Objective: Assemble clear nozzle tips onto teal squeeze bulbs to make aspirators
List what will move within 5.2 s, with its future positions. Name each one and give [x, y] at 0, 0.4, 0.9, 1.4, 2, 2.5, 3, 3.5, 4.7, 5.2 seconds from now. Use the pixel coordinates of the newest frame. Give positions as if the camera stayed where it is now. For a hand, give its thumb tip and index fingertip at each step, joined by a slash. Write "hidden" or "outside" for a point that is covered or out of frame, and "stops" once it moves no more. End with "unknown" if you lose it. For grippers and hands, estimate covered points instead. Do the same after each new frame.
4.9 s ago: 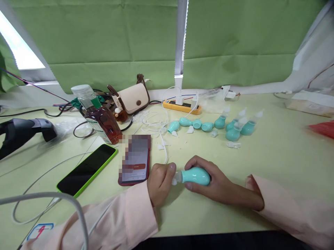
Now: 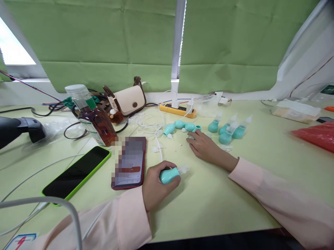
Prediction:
teal squeeze bulb: [169, 175] [168, 175] [164, 175] [166, 177] [167, 179] [167, 181] [168, 185] [166, 179] [218, 128] [220, 130]
clear nozzle connector: [183, 170] [182, 169] [179, 169] [181, 172] [181, 173] [180, 176] [182, 178] [177, 167] [226, 119] [226, 121]
translucent white nozzle tip: hidden hidden [190, 160] [191, 167] [188, 169] [188, 172] [188, 174] [183, 162] [230, 114] [228, 116]
left hand: [177, 177]/[177, 171] [177, 176]/[176, 170] [179, 174]/[177, 167] [181, 177]/[180, 171] [180, 178]/[180, 173] [180, 180]/[181, 177] [182, 183]/[184, 179] [180, 167]/[180, 178] [179, 175]/[179, 171] [179, 176]/[180, 173]
right hand: [192, 144]/[189, 144] [197, 143]/[194, 145] [195, 163]/[191, 159] [197, 172]/[188, 166] [194, 173]/[189, 171] [194, 175]/[191, 177] [193, 177]/[191, 177] [186, 157]/[183, 162] [232, 107]/[230, 113] [228, 110]/[226, 115]

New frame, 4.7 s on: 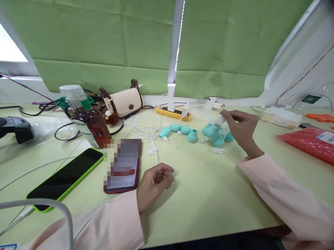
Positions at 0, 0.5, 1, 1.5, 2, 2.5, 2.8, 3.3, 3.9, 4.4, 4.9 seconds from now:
teal squeeze bulb: [210, 131] [213, 133] [207, 130] [206, 130] [201, 135] stops
clear nozzle connector: [219, 123] [219, 125] [210, 125] [209, 125] hidden hidden hidden [203, 128] stops
translucent white nozzle tip: [222, 118] [221, 120] [212, 121] [211, 121] hidden hidden hidden [205, 123] stops
clear nozzle connector: [202, 140] [202, 140] [202, 140] [202, 140] [202, 140] [202, 140] [204, 145] [176, 169] [173, 167] [171, 167] [169, 168]
left hand: [174, 178]/[174, 173] [173, 179]/[174, 175] [173, 179]/[175, 176] [172, 179]/[174, 176] [172, 179]/[174, 176] [173, 178]/[175, 176] [173, 179]/[175, 176] [176, 177]/[175, 164] [175, 175]/[175, 164] [174, 173]/[170, 166] [173, 173]/[170, 167]
right hand: [224, 112]/[222, 117] [220, 115]/[219, 119] [212, 119]/[210, 121] [211, 120]/[211, 120] [211, 125]/[209, 128] [207, 146]/[202, 143] [207, 146]/[202, 146] [181, 176]/[171, 164] [178, 173]/[171, 159] [203, 161]/[197, 157] [192, 164]/[189, 165]

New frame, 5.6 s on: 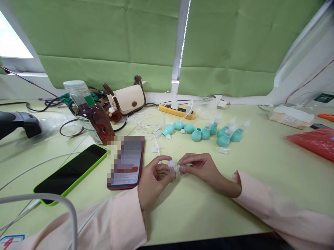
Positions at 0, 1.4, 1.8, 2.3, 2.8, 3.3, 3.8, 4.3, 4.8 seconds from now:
clear nozzle connector: [173, 167] [173, 170] [174, 171] [175, 172] [174, 173] [173, 177] [174, 175] [174, 173] [176, 172]
left hand: [178, 172]/[172, 161] [179, 171]/[174, 158] [178, 175]/[176, 158] [178, 172]/[176, 158] [177, 172]/[177, 161] [178, 173]/[176, 164] [181, 176]/[176, 166] [180, 181]/[176, 164] [181, 182]/[175, 165]
right hand: [181, 169]/[178, 166] [182, 176]/[176, 169] [179, 178]/[175, 170] [179, 178]/[175, 169] [179, 181]/[176, 171] [183, 176]/[176, 164] [178, 146]/[172, 137] [162, 139]/[156, 139] [175, 134]/[166, 129]

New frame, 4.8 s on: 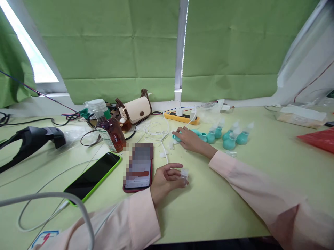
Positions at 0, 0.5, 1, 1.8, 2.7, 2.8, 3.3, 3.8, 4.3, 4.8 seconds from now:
clear nozzle connector: [184, 174] [180, 171] [179, 173] [178, 183] [173, 172] [175, 167] [176, 169] [181, 175] [185, 177] [184, 171]
teal squeeze bulb: [177, 137] [194, 156] [199, 171] [192, 180] [190, 173] [191, 171] [175, 175] [169, 181] [173, 181] [171, 174]
left hand: [190, 183]/[183, 168] [180, 168]/[182, 163] [183, 169]/[179, 172] [176, 170]/[173, 178] [178, 170]/[176, 166] [182, 171]/[180, 171] [177, 173]/[179, 172] [179, 178]/[181, 184] [186, 185]/[183, 179] [185, 177]/[181, 172]
right hand: [181, 140]/[173, 134] [192, 162]/[192, 154] [191, 181]/[187, 174] [184, 195]/[181, 182] [185, 187]/[182, 176] [188, 187]/[184, 171] [176, 151]/[169, 138] [178, 142]/[176, 131] [170, 155]/[168, 149] [185, 147]/[185, 151]

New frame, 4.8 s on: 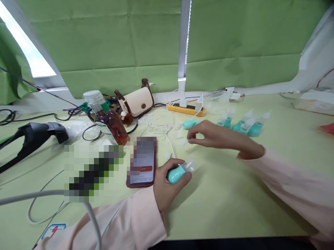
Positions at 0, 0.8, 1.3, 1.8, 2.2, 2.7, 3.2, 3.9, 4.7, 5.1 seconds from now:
clear nozzle connector: [189, 167] [192, 174] [191, 173] [193, 179] [192, 176] [191, 177] [191, 178] [241, 135] [218, 132] [218, 132]
teal squeeze bulb: [176, 174] [177, 179] [175, 182] [178, 186] [179, 182] [179, 184] [179, 184] [237, 143] [219, 138] [219, 138]
translucent white nozzle tip: [183, 142] [202, 167] [199, 166] [202, 171] [200, 168] [200, 172] [199, 172] [243, 129] [217, 126] [217, 126]
left hand: [191, 173]/[186, 167] [190, 180]/[187, 175] [189, 179]/[186, 174] [191, 186]/[189, 178] [193, 184]/[189, 173] [193, 184]/[189, 185] [192, 185]/[190, 187] [191, 182]/[198, 180] [191, 180]/[197, 184] [190, 180]/[196, 183]
right hand: [191, 141]/[191, 145] [209, 170]/[205, 168] [205, 176]/[200, 173] [210, 183]/[200, 176] [207, 180]/[194, 168] [207, 184]/[193, 175] [206, 186]/[192, 176] [242, 134]/[236, 134] unknown

